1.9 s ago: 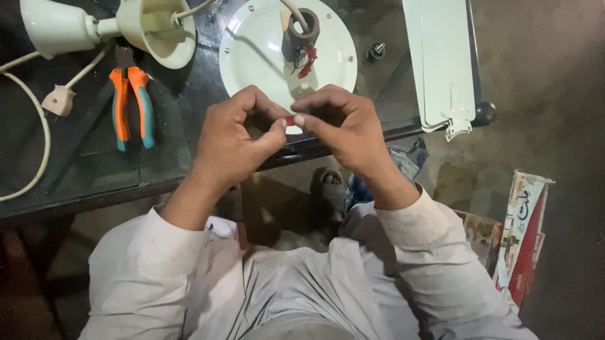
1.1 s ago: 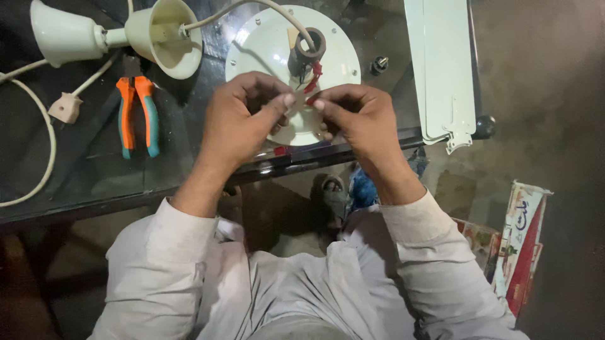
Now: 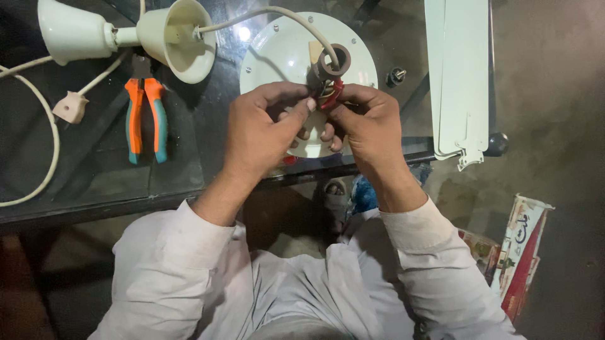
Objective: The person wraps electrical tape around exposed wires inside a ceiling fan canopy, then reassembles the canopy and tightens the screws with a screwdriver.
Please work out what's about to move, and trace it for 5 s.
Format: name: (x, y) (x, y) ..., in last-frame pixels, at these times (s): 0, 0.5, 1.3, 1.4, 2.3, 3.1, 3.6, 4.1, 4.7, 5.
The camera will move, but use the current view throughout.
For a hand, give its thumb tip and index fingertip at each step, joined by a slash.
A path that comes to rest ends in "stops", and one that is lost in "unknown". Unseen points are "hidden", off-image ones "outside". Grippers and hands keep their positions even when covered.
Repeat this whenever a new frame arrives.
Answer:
strip of red electrical tape: (325, 104) (322, 105) (322, 105) (322, 106) (312, 106) stops
left hand: (311, 102)/(308, 94) (307, 103)/(306, 91) (303, 114)/(310, 95) (303, 113)/(310, 95) (304, 112)/(305, 97) (307, 105)/(305, 97) (310, 105)/(306, 99) (313, 109)/(311, 105) (307, 111)/(305, 104) (310, 110)/(309, 107)
right hand: (328, 99)/(322, 96) (323, 106)/(316, 101) (328, 106)/(342, 92) (329, 107)/(345, 91) (324, 124)/(331, 89) (320, 114)/(336, 104) (344, 94)/(354, 80) (332, 104)/(347, 83) (331, 106)/(341, 88) (332, 100)/(345, 87)

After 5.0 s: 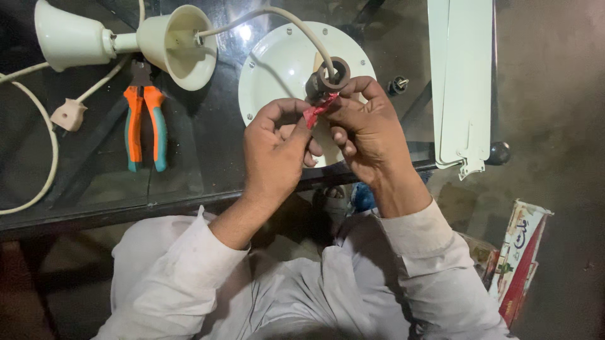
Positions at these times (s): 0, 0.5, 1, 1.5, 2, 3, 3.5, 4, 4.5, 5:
left hand: (310, 115)/(310, 112) (314, 120)/(310, 114) (307, 111)/(299, 105) (312, 113)/(309, 110) (312, 122)/(309, 112) stops
right hand: (333, 104)/(346, 91) (336, 105)/(347, 89) (335, 102)/(345, 90) (332, 102)/(343, 94) (329, 110)/(347, 93) (334, 124)/(332, 106) (332, 122)/(327, 112) (338, 118)/(338, 111) (337, 118)/(338, 103) (326, 120)/(325, 114)

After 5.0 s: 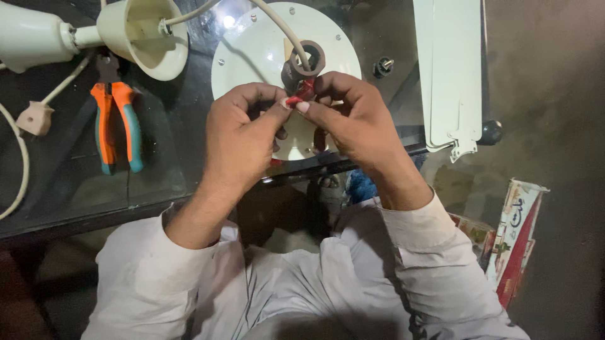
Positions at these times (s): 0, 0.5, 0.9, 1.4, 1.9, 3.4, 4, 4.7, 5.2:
strip of red electrical tape: (294, 100) (298, 102) (294, 100) (292, 95) (289, 92) (294, 94) (297, 94) (308, 99) (302, 95)
left hand: (289, 101)/(287, 102) (290, 105)/(286, 99) (288, 112)/(289, 103) (286, 112)/(286, 106) (287, 114)/(284, 110) (282, 110)/(274, 96) (292, 113)/(283, 96) (298, 110)/(293, 95) (294, 98)/(298, 90)
right hand: (305, 107)/(305, 101) (319, 96)/(311, 100) (310, 111)/(304, 101) (303, 100)/(313, 94) (302, 93)/(326, 87) (304, 91)/(328, 83) (307, 91)/(332, 75) (311, 85)/(328, 72) (320, 92)/(323, 80)

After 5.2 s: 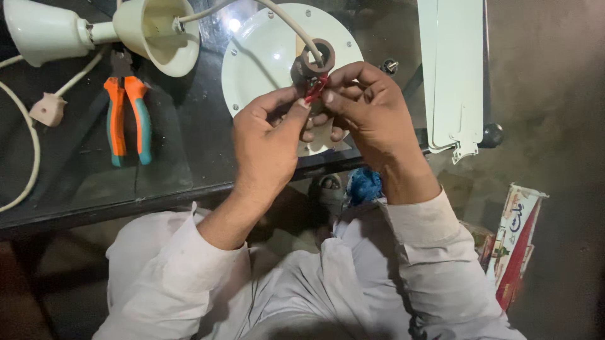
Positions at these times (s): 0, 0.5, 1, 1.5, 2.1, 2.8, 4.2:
right hand: (329, 93)/(332, 82) (327, 85)/(337, 72) (327, 95)/(333, 85) (324, 94)/(319, 85) (324, 85)/(323, 88) (335, 82)/(325, 86) (335, 88)/(325, 82)

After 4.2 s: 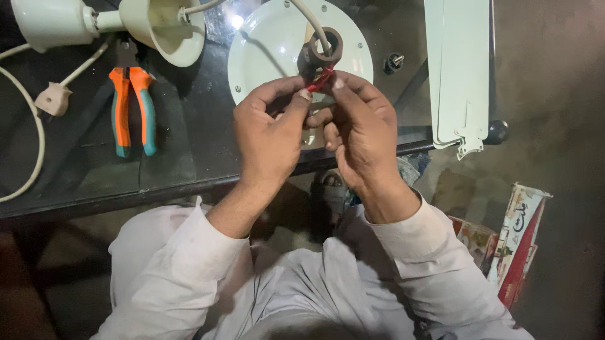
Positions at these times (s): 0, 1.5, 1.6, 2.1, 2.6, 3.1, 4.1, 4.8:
strip of red electrical tape: (314, 87) (316, 83) (316, 82) (310, 80) (310, 74) (309, 69) (310, 79) (313, 83)
left hand: (304, 88)/(302, 80) (307, 89)/(303, 81) (306, 89)/(302, 79) (310, 93)/(307, 84) (309, 90)/(306, 80) (313, 90)/(312, 82) (307, 83)/(314, 86) (308, 84)/(302, 79)
right hand: (341, 81)/(330, 76) (341, 74)/(335, 78) (341, 75)/(336, 77) (320, 87)/(328, 91) (314, 91)/(314, 78) (344, 91)/(314, 83) (328, 81)/(322, 77) (329, 81)/(325, 83)

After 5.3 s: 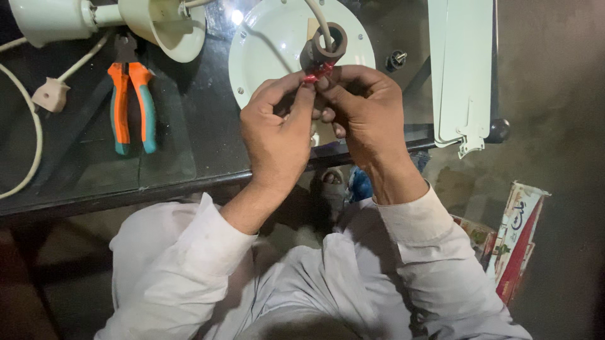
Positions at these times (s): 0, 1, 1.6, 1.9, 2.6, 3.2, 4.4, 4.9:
strip of red electrical tape: (311, 78) (309, 72) (310, 76) (309, 72) stops
right hand: (325, 79)/(325, 77) (326, 74)/(323, 71) (325, 77)/(323, 71) (328, 78)/(324, 71) (326, 70)/(323, 67) stops

